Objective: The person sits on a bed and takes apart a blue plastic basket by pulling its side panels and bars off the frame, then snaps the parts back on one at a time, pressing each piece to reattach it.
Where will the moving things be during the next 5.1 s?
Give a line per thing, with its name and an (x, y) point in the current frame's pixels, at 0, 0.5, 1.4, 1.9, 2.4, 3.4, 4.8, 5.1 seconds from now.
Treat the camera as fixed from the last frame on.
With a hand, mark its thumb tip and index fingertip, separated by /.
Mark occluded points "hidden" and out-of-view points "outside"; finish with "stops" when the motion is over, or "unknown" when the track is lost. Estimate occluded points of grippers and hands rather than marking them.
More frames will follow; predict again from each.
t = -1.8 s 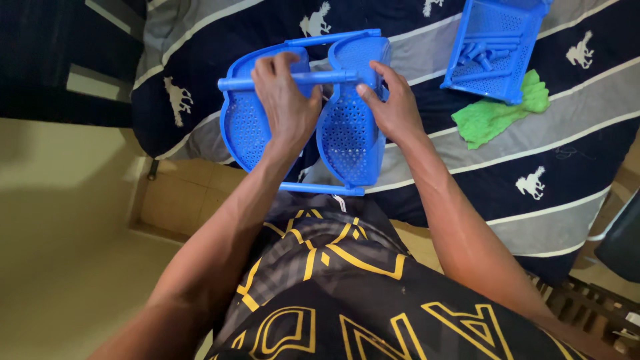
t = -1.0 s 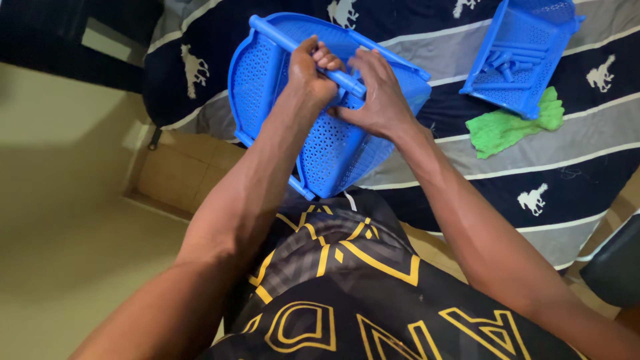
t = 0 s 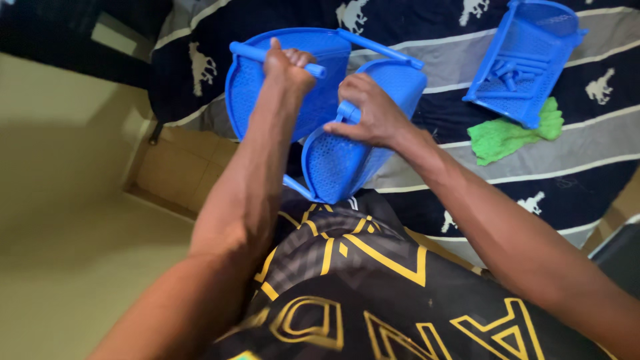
blue two-tier plastic basket rack: (325, 108) (325, 108) (339, 89) (357, 77) (357, 77) (350, 79) (347, 85) (343, 85)
left hand: (276, 31)/(291, 54) (286, 36)/(299, 58) (327, 168)/(329, 150) (349, 157)/(351, 143) (363, 121)/(368, 99) (312, 60)/(330, 69) (286, 46)/(294, 70) (292, 49)/(293, 71)
right hand: (329, 125)/(344, 103) (329, 123)/(348, 100) (370, 58)/(390, 39) (413, 74)/(448, 68) (403, 98)/(419, 86) (366, 109)/(381, 91) (323, 105)/(341, 91) (327, 107)/(345, 94)

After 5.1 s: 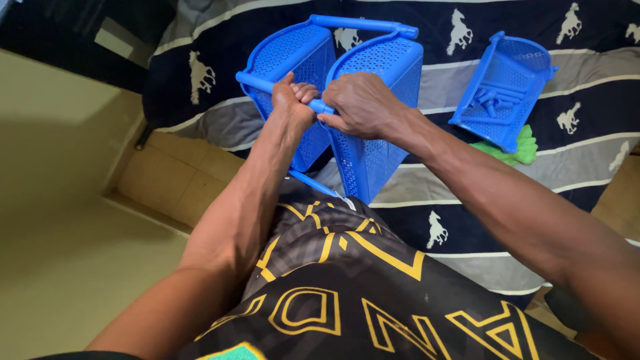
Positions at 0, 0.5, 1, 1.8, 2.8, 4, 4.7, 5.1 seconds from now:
left hand: (289, 65)/(289, 85) (290, 66)/(290, 83) (290, 65)/(290, 82) (291, 64)/(291, 82) (281, 56)/(283, 73) (292, 60)/(291, 78) (296, 63)/(293, 81) (293, 58)/(293, 76)
right hand: (322, 123)/(340, 111) (320, 122)/(339, 111) (320, 122)/(340, 112) (322, 122)/(341, 112) (336, 145)/(355, 136) (328, 121)/(354, 112) (329, 124)/(353, 114) (335, 107)/(358, 97)

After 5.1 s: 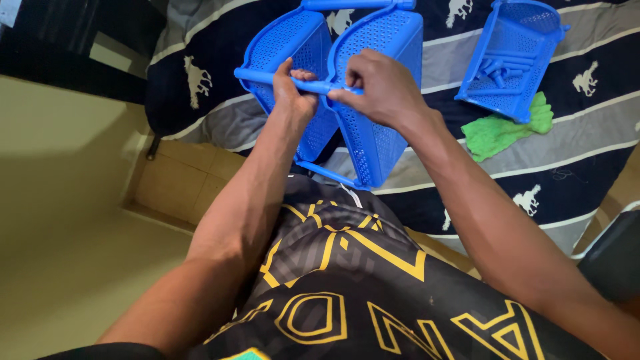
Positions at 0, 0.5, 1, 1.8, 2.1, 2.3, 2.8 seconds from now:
blue two-tier plastic basket rack: (338, 85) (333, 82) (327, 72) (327, 53) (328, 62) (341, 81) (355, 109)
left hand: (288, 51)/(289, 69) (275, 33)/(285, 38) (250, 31)/(269, 36) (369, 120)/(361, 114) (371, 83)/(356, 83) (378, 78)/(362, 74) (379, 78)/(362, 83)
right hand: (333, 96)/(356, 83) (398, 160)/(402, 141) (360, 149)/(365, 135) (384, 93)/(376, 104) (397, 67)/(385, 81) (400, 64)/(396, 79) (394, 57)/(396, 78)

